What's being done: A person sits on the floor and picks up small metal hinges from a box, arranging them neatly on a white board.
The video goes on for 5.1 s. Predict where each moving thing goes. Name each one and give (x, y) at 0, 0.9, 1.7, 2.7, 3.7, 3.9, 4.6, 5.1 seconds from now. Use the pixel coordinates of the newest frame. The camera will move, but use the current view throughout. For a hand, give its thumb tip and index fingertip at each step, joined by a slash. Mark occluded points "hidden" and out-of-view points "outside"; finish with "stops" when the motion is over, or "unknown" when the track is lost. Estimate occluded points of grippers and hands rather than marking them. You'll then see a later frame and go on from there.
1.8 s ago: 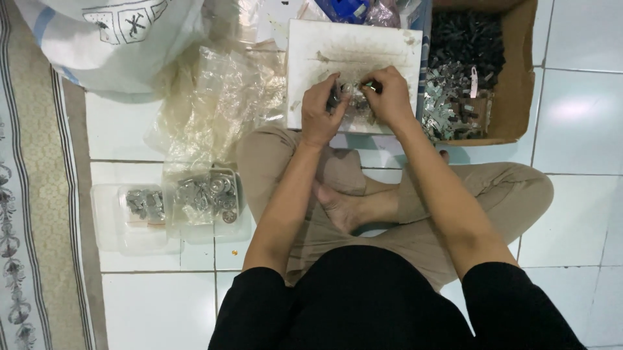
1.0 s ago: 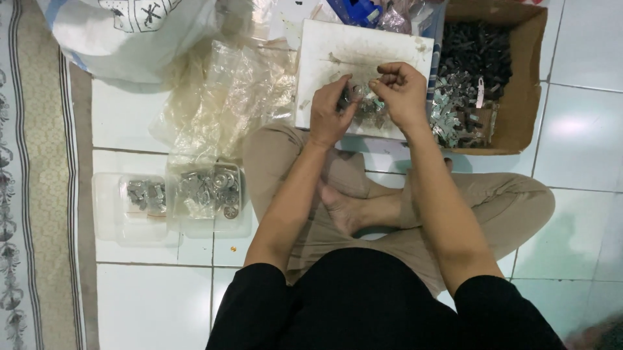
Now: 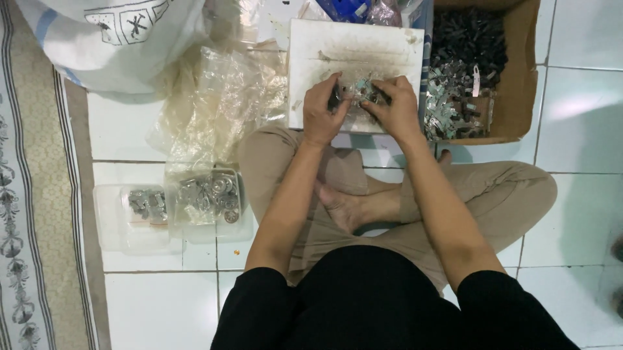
right hand: (363, 104)/(373, 83) (370, 85)/(374, 80) (372, 114)/(384, 85) (370, 93)/(386, 71) (371, 92)/(382, 69) (363, 81)/(372, 60) (374, 117)/(374, 92) (378, 107)/(376, 98)

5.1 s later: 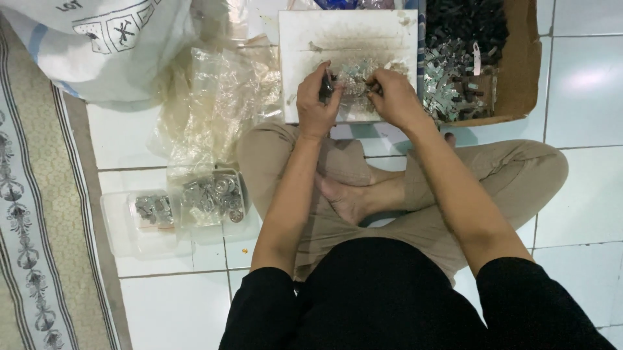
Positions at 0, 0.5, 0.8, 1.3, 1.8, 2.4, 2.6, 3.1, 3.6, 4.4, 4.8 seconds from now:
small clear bag of metal hinges: (327, 86) (325, 86) (325, 87) (326, 86) (328, 84) (325, 87) (326, 87) (326, 86) (327, 85) (344, 91) (376, 105)
small silver metal hinge: hidden (357, 69) (344, 67) (365, 47) (333, 67) hidden hidden hidden hidden hidden hidden
left hand: (341, 84)/(328, 64) (337, 83)/(324, 64) (337, 84)/(325, 63) (337, 87)/(326, 64) (336, 87)/(325, 64) (339, 86)/(326, 65) (340, 87)/(328, 65) (339, 84)/(324, 64) (339, 84)/(327, 63) (346, 95)/(348, 72) (369, 107)/(374, 69)
right hand: (370, 95)/(368, 86) (345, 70)/(359, 70) (345, 71)/(347, 62) (362, 55)/(363, 41) (337, 68)/(339, 60) (355, 83)/(366, 63) (356, 80)/(361, 54) (356, 71)/(360, 45) (361, 57)/(367, 32) (372, 88)/(366, 62) (387, 103)/(385, 98)

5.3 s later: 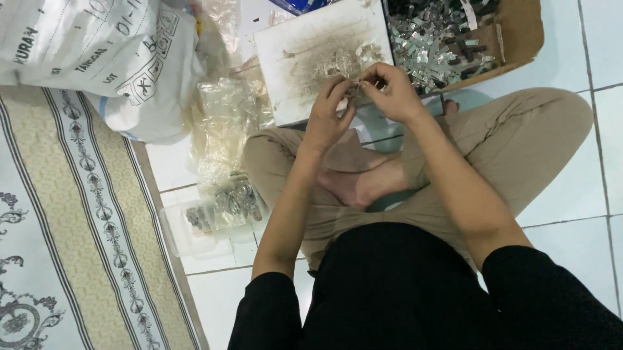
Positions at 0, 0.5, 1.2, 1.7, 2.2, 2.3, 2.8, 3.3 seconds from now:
small clear bag of metal hinges: (351, 94) (342, 86) (334, 89) (335, 80) (337, 80) (332, 80) (330, 81) (321, 101)
left hand: (353, 101)/(353, 83) (326, 84)/(328, 83) (322, 95)/(320, 88) (324, 80)/(332, 83) (324, 84)/(326, 80) (321, 84)/(325, 83) (319, 84)/(326, 85) (303, 110)/(300, 110)
right hand: (361, 82)/(360, 83) (375, 73)/(377, 57) (338, 97)/(343, 70) (344, 75)/(350, 49) (336, 89)/(346, 61) (334, 97)/(340, 68) (334, 94)/(332, 65) (337, 84)/(335, 91)

